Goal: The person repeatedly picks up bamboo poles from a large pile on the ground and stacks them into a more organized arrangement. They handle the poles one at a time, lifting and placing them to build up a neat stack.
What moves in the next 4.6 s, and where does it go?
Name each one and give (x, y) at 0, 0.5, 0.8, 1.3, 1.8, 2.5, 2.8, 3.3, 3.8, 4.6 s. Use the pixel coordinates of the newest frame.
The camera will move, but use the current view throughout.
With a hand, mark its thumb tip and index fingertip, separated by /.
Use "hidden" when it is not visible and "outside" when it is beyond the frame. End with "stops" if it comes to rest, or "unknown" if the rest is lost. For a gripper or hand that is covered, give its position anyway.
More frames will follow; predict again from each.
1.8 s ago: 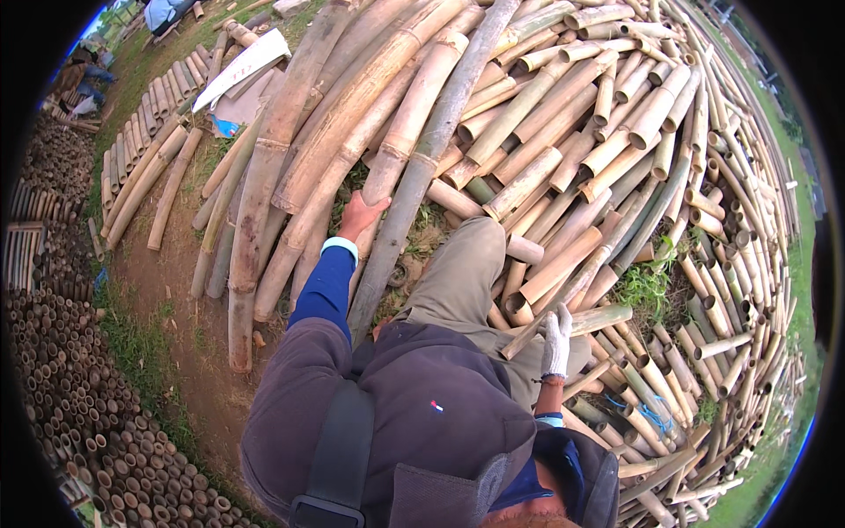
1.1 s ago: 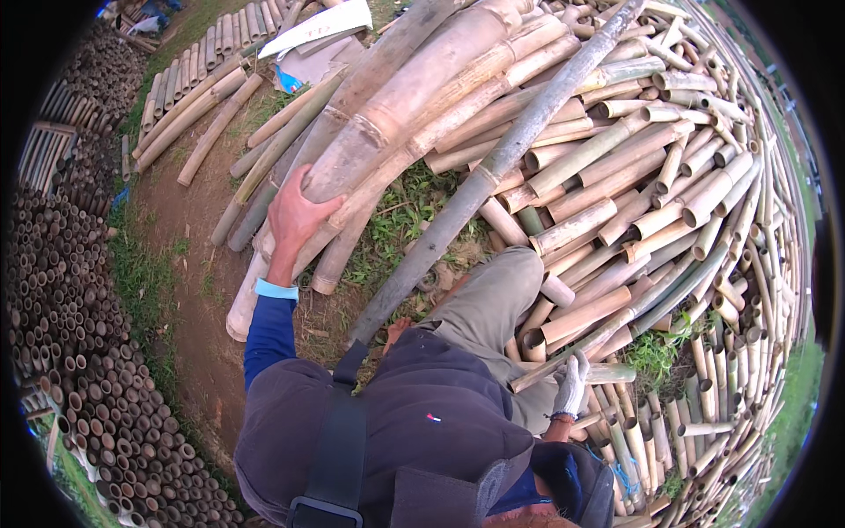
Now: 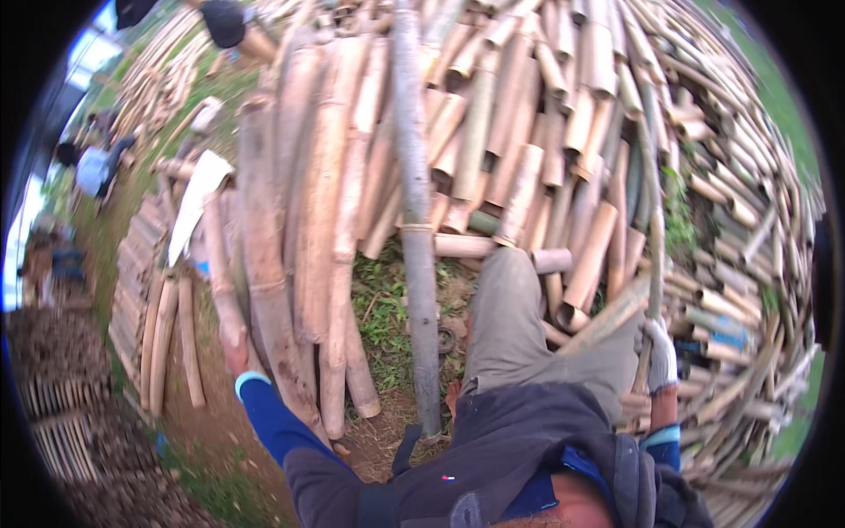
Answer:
thick pale bamboo pole: (223, 288) (245, 305) (238, 354) (238, 354) (238, 354) hidden hidden hidden hidden hidden
long thin bamboo pole: (654, 198) (666, 254) (662, 235) (664, 226) (672, 230) (755, 337) (738, 400) (760, 401) stops
left hand: (245, 328)/(226, 331) (240, 348)/(227, 353) (241, 321)/(233, 324) (388, 242)/(374, 223) (491, 256)/(484, 233) (518, 279)/(522, 260) (524, 281)/(528, 264) (521, 279)/(523, 264) (527, 262)/(533, 239) (555, 281)/(558, 251)
right hand: (648, 322)/(646, 317) (659, 368)/(662, 357) (661, 367)/(660, 356) (665, 401)/(663, 387) (665, 446)/(664, 428) (706, 455)/(709, 439) (709, 431)/(722, 430) (607, 419)/(612, 419) (615, 386)/(622, 403) (623, 390)/(619, 407)

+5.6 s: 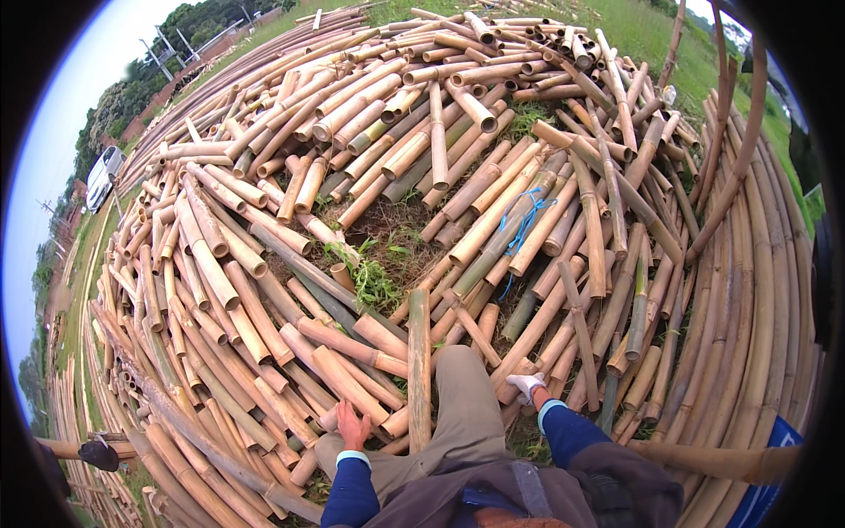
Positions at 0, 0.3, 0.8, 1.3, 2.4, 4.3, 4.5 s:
greenish weathered bamboo pole: (420, 370) (420, 370) (420, 370) (420, 370) (420, 370) (447, 274) (438, 278)
left hand: (368, 416)/(348, 400) (371, 415)/(351, 400) (332, 342)/(310, 331) (329, 343)/(317, 335) (330, 339)/(319, 332) (329, 343)/(329, 336) (334, 352)/(334, 345)
right hand: (508, 378)/(536, 376) (510, 379)/(542, 377) (518, 379)/(550, 379) (525, 383)/(556, 384) (528, 376)/(548, 378) (451, 275)/(448, 244) (445, 280)/(442, 250)

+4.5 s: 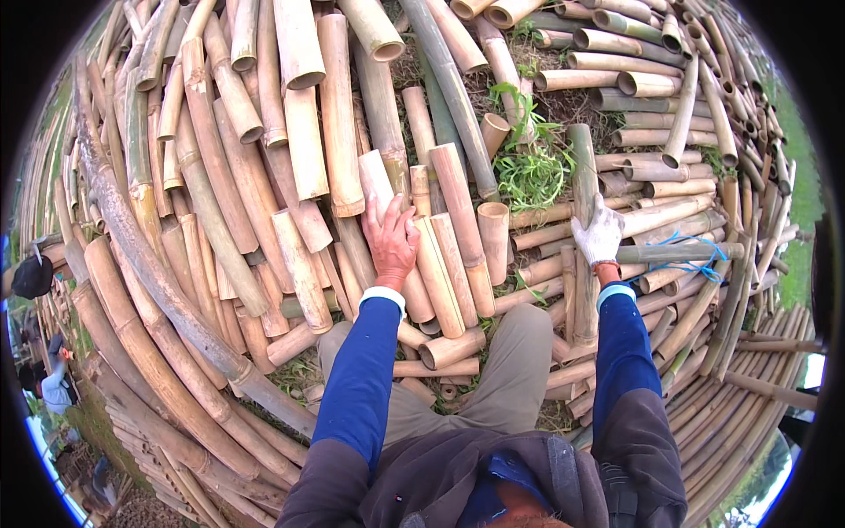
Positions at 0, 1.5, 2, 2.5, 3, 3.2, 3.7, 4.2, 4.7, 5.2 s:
greenish weathered bamboo pole: (585, 224) (572, 216) (576, 209) (575, 209) (578, 206) (573, 206) (576, 236) stops
yellowish bamboo tube: (367, 20) (391, 9) (427, 132) (482, 171) (497, 134) stops
left hand: (409, 223)/(410, 210) (421, 71)/(406, 83) (469, 260)/(437, 227) (484, 307)/(453, 276) (354, 81)/(340, 63) (268, 23)/(259, 14) (288, 29)/(284, 17) (286, 32)/(281, 21) stops
right hand: (575, 219)/(599, 192) (570, 223)/(593, 197) (572, 215)/(596, 189) (575, 209)/(596, 188) (579, 209)/(597, 190) (576, 209)/(594, 189) (594, 183)/(599, 185) outside outside outside

